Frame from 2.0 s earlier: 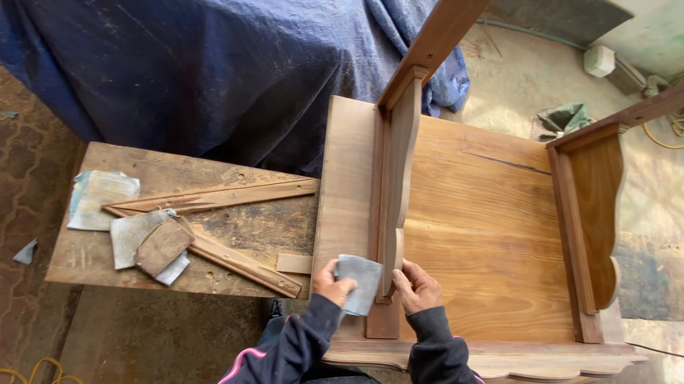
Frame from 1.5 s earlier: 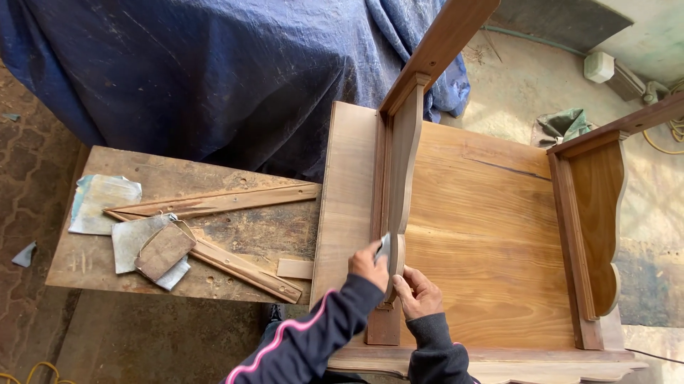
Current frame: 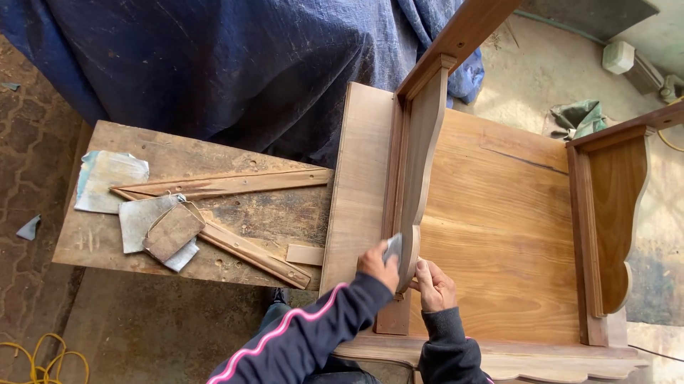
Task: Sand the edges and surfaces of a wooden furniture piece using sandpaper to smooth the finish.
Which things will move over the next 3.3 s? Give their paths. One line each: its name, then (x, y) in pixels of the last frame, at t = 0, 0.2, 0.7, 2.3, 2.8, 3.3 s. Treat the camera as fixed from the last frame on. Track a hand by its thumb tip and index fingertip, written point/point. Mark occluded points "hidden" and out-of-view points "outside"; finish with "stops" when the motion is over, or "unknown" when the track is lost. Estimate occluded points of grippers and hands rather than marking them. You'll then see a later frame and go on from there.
folded gray sandpaper sheet: (392, 249) (393, 267) (399, 265) (404, 110) (410, 184) (415, 102)
left hand: (396, 264)/(393, 251) (397, 265)/(395, 253) (396, 259)/(406, 244) (405, 123)/(407, 118) (411, 182)/(413, 172) (413, 114)/(417, 107)

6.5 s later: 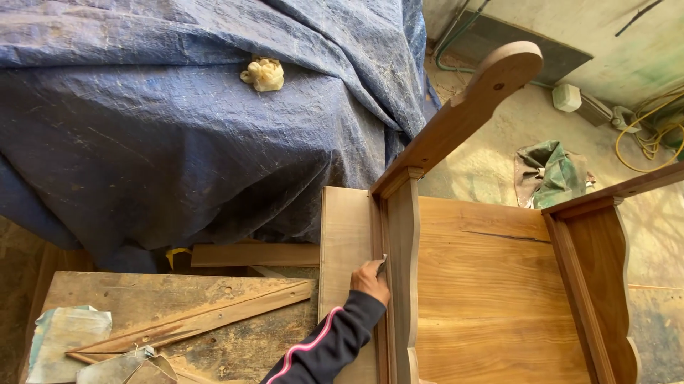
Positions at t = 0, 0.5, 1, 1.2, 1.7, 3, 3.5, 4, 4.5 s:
folded gray sandpaper sheet: (382, 267) (379, 256) (370, 193) (371, 268) (374, 346) (391, 254) (403, 247) (401, 278) (385, 341)
left hand: (378, 271)/(382, 261) (380, 261)/(381, 253) (373, 208)/(372, 199) (371, 279)/(369, 265) (373, 353)/(374, 339) (385, 266)/(393, 250) (398, 264)/(405, 244) (413, 292)/(424, 281) (395, 353)/(408, 341)

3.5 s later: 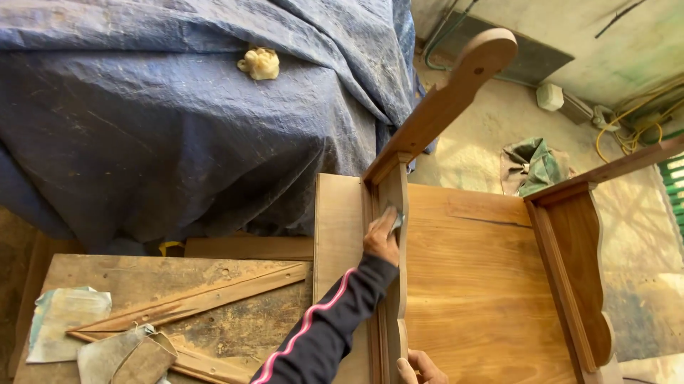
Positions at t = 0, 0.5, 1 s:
folded gray sandpaper sheet: (394, 222) (395, 250) (384, 307)
left hand: (391, 239)/(396, 219) (406, 262)/(415, 251) (393, 317)/(404, 306)

